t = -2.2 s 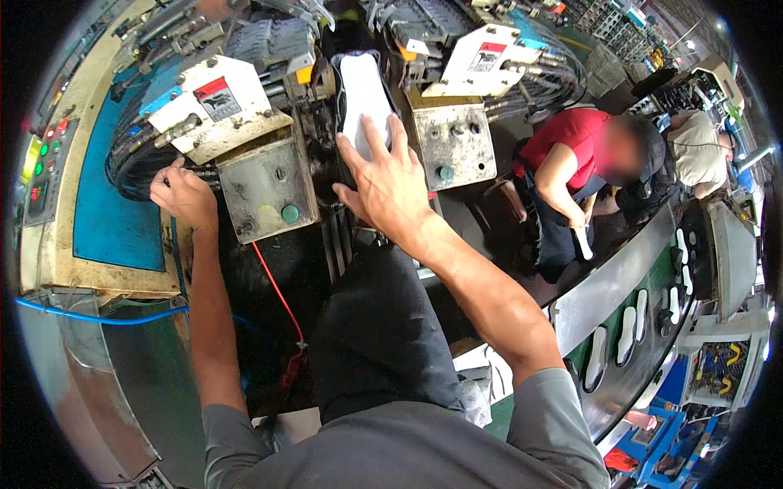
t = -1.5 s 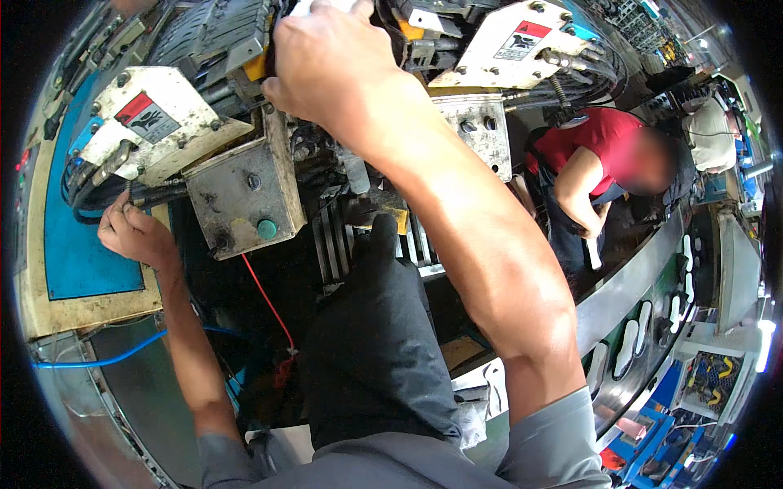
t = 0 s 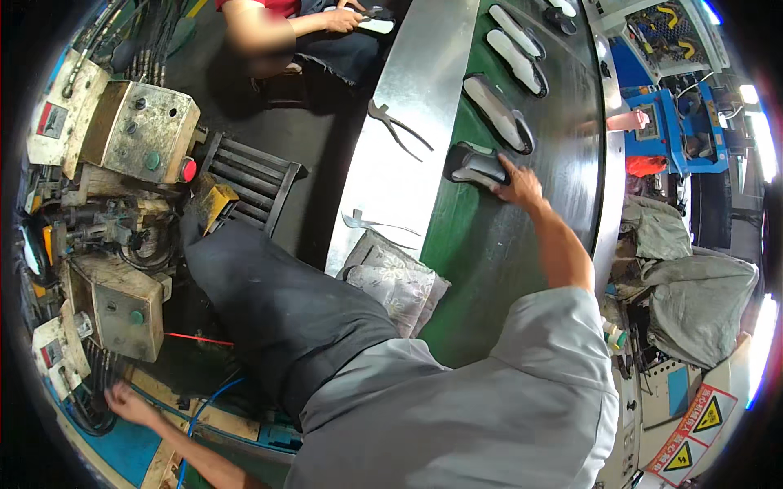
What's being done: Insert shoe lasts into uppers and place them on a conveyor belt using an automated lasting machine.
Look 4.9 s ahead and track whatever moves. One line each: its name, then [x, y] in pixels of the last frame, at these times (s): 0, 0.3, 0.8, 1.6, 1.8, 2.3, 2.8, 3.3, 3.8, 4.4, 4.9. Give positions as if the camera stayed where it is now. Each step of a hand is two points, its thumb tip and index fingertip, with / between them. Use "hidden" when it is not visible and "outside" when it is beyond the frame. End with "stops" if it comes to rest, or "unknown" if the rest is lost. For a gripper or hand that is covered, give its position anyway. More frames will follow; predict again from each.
black shoe on last with white insole: [480, 166] [484, 211] [310, 249] [259, 332] [249, 339] [249, 336] [254, 328] [260, 318] [259, 320] [248, 283] [198, 258]
left hand: [114, 383]/[106, 384] [257, 253]/[248, 232] [248, 191]/[249, 160] [200, 300]/[191, 279] [204, 295]/[193, 273] [200, 284]/[195, 275] [203, 281]/[196, 262] [211, 273]/[206, 254] [212, 272]/[211, 252] [218, 248]/[218, 233] [94, 261]/[103, 240]
right hand: [495, 191]/[502, 156] [477, 220]/[507, 203] [313, 261]/[330, 198] [228, 285]/[214, 265] [227, 281]/[213, 262] [217, 269]/[211, 255] [217, 277]/[210, 246] [225, 279]/[221, 240] [234, 267]/[234, 249] [310, 330]/[270, 312] [273, 307]/[240, 286]

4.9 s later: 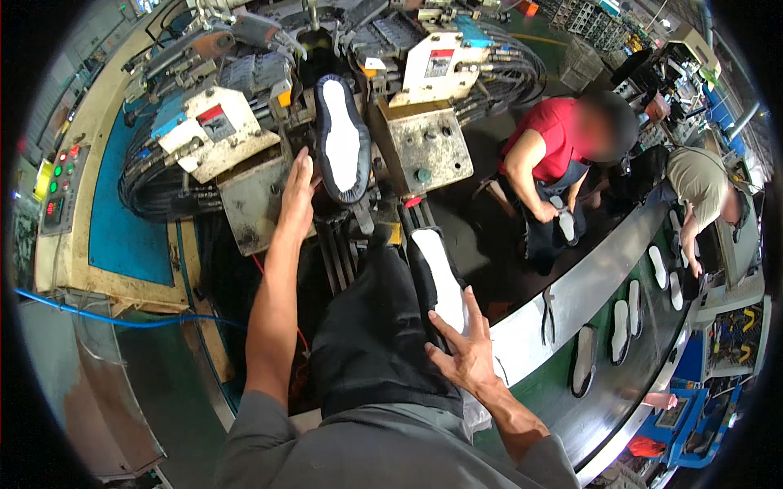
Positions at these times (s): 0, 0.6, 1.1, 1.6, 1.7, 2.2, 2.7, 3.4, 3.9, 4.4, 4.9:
black shoe on last with white insole: [341, 137] [271, 223] [268, 347] [301, 315] [303, 298] [319, 239] [287, 296] [147, 361] [182, 374] hidden hidden
black shoe on last with white insole: [440, 281] [348, 105] [321, 127] [321, 107] [315, 97] stops
black shoe on last with white insole: [584, 361] [584, 361] [584, 361] [584, 361] [584, 361] [584, 361] [584, 361] [584, 361] [584, 361] [569, 371] [544, 391]
left hand: [309, 159]/[314, 154] [248, 281]/[248, 219] [260, 377]/[250, 309] [293, 365]/[288, 314] [296, 351]/[293, 303] [324, 315]/[305, 262] [326, 344]/[288, 294] [180, 368]/[166, 360] [445, 330]/[452, 321] [445, 339]/[452, 331] [460, 346]/[470, 333]
right hand: [429, 348]/[428, 318] [337, 176]/[331, 137] [308, 198]/[307, 150] [311, 180]/[306, 132] [307, 163]/[303, 117] [295, 120]/[296, 89] [302, 213]/[300, 202] [348, 327]/[344, 320] [534, 379]/[539, 375] [557, 374]/[578, 361] [540, 389]/[546, 386]

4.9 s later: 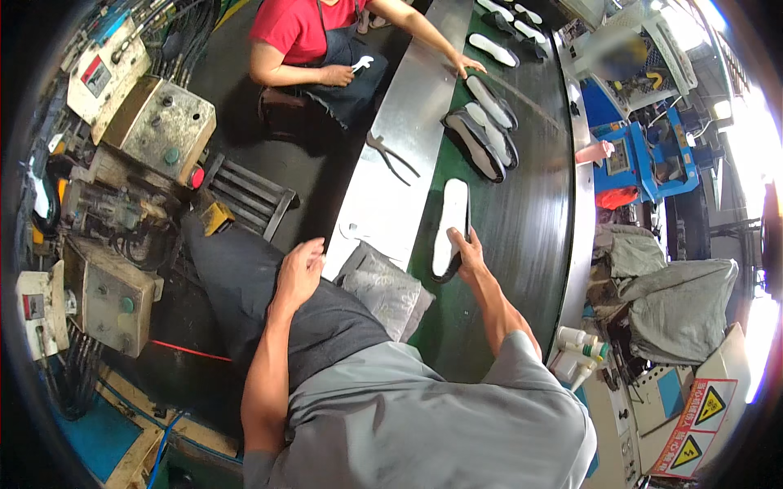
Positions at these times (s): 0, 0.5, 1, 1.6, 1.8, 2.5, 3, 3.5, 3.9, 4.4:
black shoe on last with white insole: [451, 229] [255, 266] [227, 339] [234, 340] [238, 336] [238, 337] [242, 325] [231, 306] [225, 297] [197, 289]
left hand: [320, 259]/[320, 240] [232, 270]/[235, 260] [176, 311]/[174, 294] [182, 304]/[177, 298] [179, 299]/[174, 296] [196, 306]/[185, 284] [195, 290]/[190, 274] [251, 321]/[236, 292] [189, 285]/[189, 267] [133, 276]/[139, 265]
right hand: [449, 229]/[456, 220] [285, 254]/[275, 245] [219, 313]/[201, 273] [196, 285]/[205, 279] [198, 278]/[200, 264] [211, 313]/[192, 272] [229, 312]/[221, 270] [289, 348]/[248, 314] [291, 334]/[252, 320] [271, 323]/[235, 305]

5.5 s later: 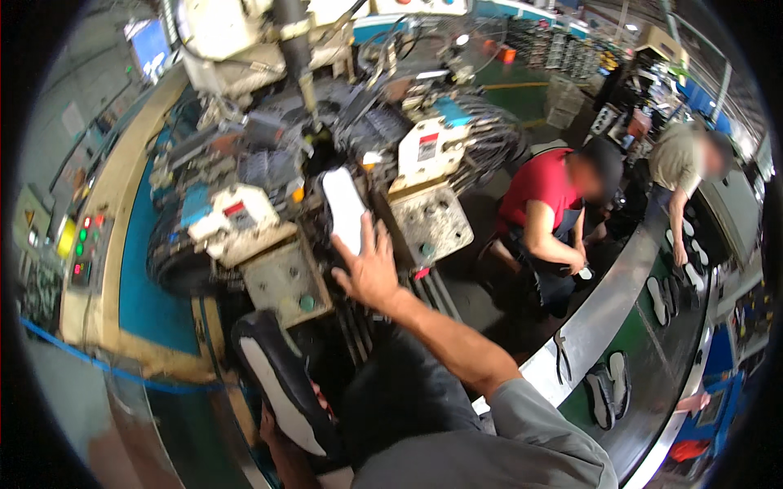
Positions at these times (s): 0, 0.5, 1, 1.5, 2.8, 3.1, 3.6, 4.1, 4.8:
black shoe on last with white insole: [284, 385] [326, 396] [357, 362] [357, 343] hidden hidden hidden hidden hidden
black shoe on last with white insole: [346, 211] [342, 206] [328, 163] [325, 168] hidden [332, 186] stops
black shoe on last with white insole: [599, 397] [599, 397] [599, 397] [599, 397] [599, 397] [599, 397] [590, 392] [565, 413] [430, 411]
left hand: [261, 407]/[295, 376] [302, 410]/[326, 387] [337, 366]/[345, 348] [339, 353]/[342, 329] [240, 389]/[234, 381] [382, 364]/[384, 354] [413, 367]/[416, 360] [496, 380]/[501, 366] [399, 346]/[403, 336]
right hand: [339, 271]/[336, 233] [339, 266]/[334, 227] [316, 207]/[317, 175] [311, 198]/[313, 169] [446, 367]/[440, 362] [555, 399]/[562, 392] [579, 417]/[599, 397] [550, 421]/[554, 417] [435, 351]/[424, 341]

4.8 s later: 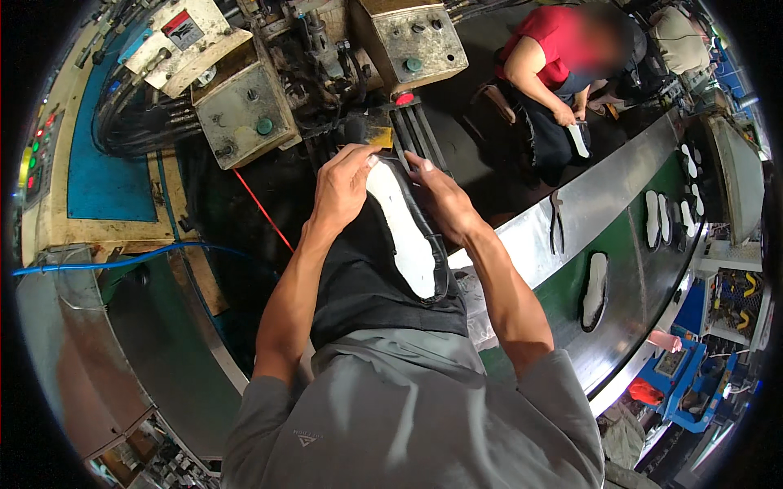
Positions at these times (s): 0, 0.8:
black shoe on last with white insole: [405, 229] [414, 207]
right hand: [417, 169]/[404, 162] [413, 283]/[401, 243]

